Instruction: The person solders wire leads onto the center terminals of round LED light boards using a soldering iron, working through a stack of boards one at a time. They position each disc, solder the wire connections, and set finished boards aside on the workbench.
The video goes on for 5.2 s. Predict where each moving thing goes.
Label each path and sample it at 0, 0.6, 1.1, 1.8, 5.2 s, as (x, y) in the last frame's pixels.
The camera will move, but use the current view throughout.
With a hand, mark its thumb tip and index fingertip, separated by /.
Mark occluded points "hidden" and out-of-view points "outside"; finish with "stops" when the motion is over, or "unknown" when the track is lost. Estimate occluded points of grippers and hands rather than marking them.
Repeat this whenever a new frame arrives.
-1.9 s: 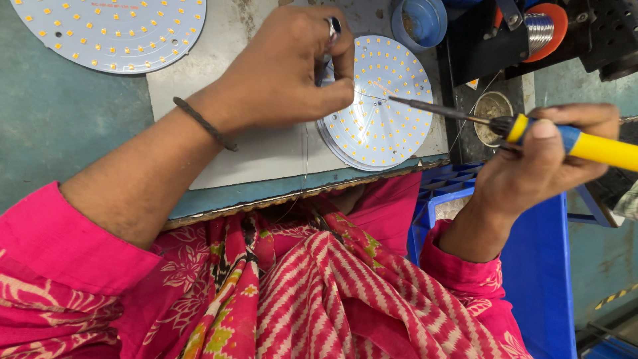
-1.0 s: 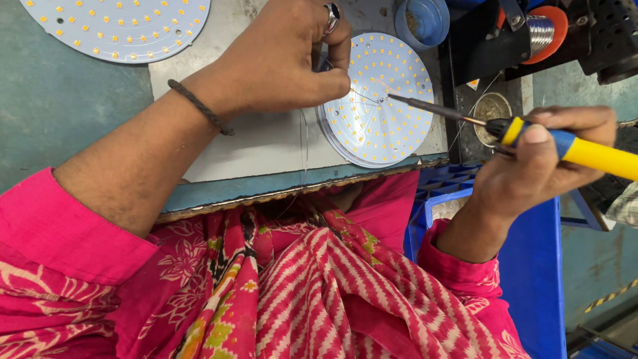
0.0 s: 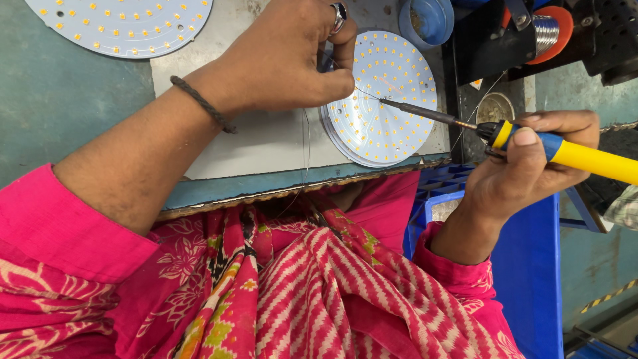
yellow and blue soldering iron: (503, 136) (501, 136) (505, 135) (510, 134) (469, 120)
thin solder wire: (357, 89) (358, 90) (359, 89) (363, 90) (234, 204)
left hand: (338, 81)/(331, 71) (341, 82)/(334, 75) (345, 84)/(337, 74) (346, 86)/(341, 78) (279, 75)/(247, 100)
right hand: (531, 130)/(541, 127) (526, 132)/(536, 129) (535, 129)/(545, 126) (535, 132)/(546, 126) (456, 98)/(486, 81)

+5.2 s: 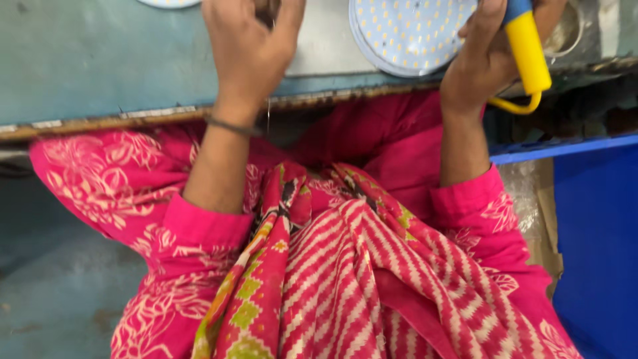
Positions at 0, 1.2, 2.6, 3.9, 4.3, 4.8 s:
yellow and blue soldering iron: (518, 20) (605, 37) (615, 25) (581, 31) (578, 34) (574, 32)
thin solder wire: (268, 112) (392, 10) (406, 2) (401, 15) stops
left hand: outside/(279, 5) (380, 9)/outside outside (383, 13)/outside stops
right hand: outside outside outside (608, 22)/(636, 18) (608, 22)/outside (604, 19)/(631, 19)

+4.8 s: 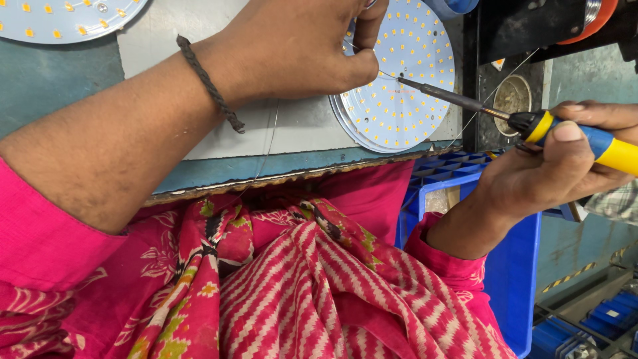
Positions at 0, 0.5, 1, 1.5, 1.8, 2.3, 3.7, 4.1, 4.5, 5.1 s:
yellow and blue soldering iron: (540, 128) (544, 131) (537, 128) (567, 147) (546, 163) (534, 179) (507, 135) (507, 133) (504, 133) (519, 141)
thin solder wire: (381, 71) (382, 69) (384, 58) (309, 120) (271, 151) outside (374, 73) (375, 74) (378, 75) (377, 66)
round white LED board: (399, 75) (399, 75) (399, 75) (397, 74) (395, 74) (326, 8) outside stops
left hand: (365, 66)/(354, 43) (368, 63)/(360, 41) (368, 51)/(357, 37) unknown
right hand: (572, 130)/(586, 128) (577, 135)/(599, 131) (567, 131)/(591, 129) (598, 158)/(609, 146) (579, 178)/(582, 166) (557, 201)/(562, 175) (528, 137)/(526, 129) (526, 134)/(522, 126) (522, 133)/(521, 126) (535, 142)/(534, 130)

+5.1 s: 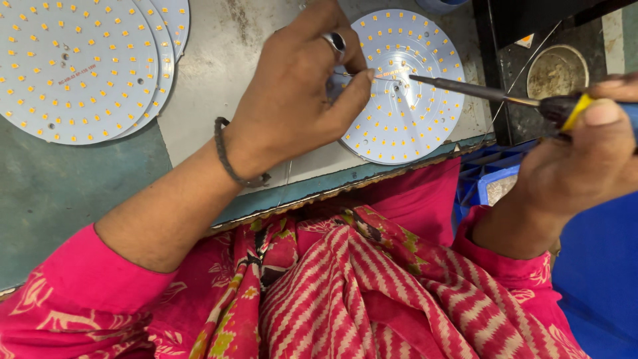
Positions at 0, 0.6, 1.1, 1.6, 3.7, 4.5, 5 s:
yellow and blue soldering iron: (575, 114) (550, 119) (543, 122) (542, 121) (577, 142) (555, 114) (558, 113)
thin solder wire: (377, 78) (368, 92) (369, 90) (373, 93) hidden (373, 81) (377, 80)
round white LED board: (399, 86) (399, 86) (399, 86) (399, 86) (20, 7) (61, 39) (61, 39)
left hand: (362, 79)/(347, 75) (354, 89)/(339, 92) (356, 88)/(341, 90) (362, 93)/(347, 92) outside (353, 86)/(345, 87) (358, 84)/(349, 86)
right hand: (596, 113)/(596, 97) (576, 112)/(585, 105) (565, 115)/(570, 110) (567, 118)/(575, 109) (609, 145)/(619, 132) (579, 112)/(587, 105) (581, 111)/(591, 101)

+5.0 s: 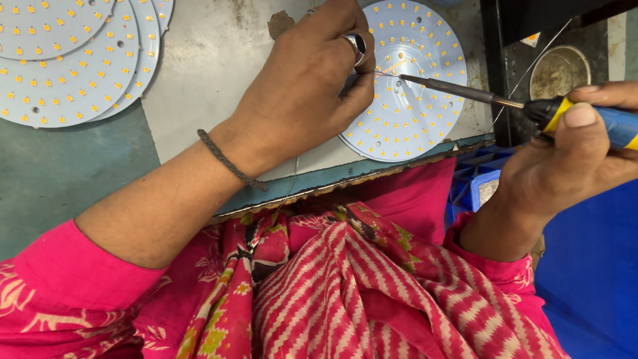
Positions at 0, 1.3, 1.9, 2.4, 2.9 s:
yellow and blue soldering iron: (558, 116) (567, 128) (546, 130) stops
thin solder wire: (378, 73) (380, 86) stops
left hand: (358, 76)/(349, 77) (364, 84)/(356, 81) (363, 87)/(356, 83) (372, 88)/(359, 83) (374, 87)/(364, 81)
right hand: (582, 115)/(591, 105) (589, 127)/(605, 115) (569, 125)/(591, 117) stops

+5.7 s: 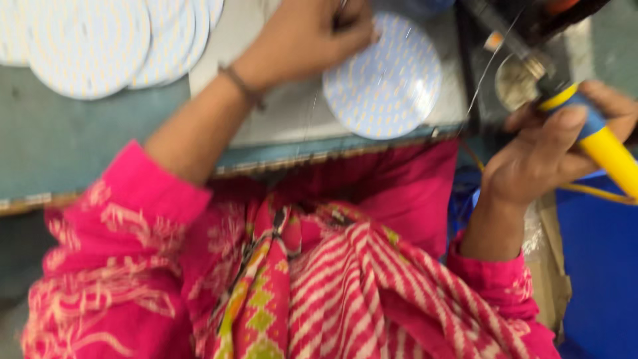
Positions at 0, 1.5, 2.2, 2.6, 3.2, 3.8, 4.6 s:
yellow and blue soldering iron: (560, 97) (547, 87) (544, 85) (546, 87) (549, 87) (562, 83) (543, 90)
thin solder wire: (313, 110) (385, 75) (389, 74) (393, 74) (389, 79) (287, 143) (379, 85)
left hand: (383, 36)/(367, 35) (373, 77)/(363, 72) (379, 74)/(370, 71) (387, 70)/(376, 68) (371, 76)/(364, 70) (366, 71)/(363, 66) (365, 87)/(360, 78)
right hand: (581, 112)/(568, 102) (573, 79)/(583, 73) (566, 77)/(576, 69) (567, 77)/(578, 68) (574, 76)/(583, 70) (582, 77)/(593, 67) (563, 84)/(575, 74)

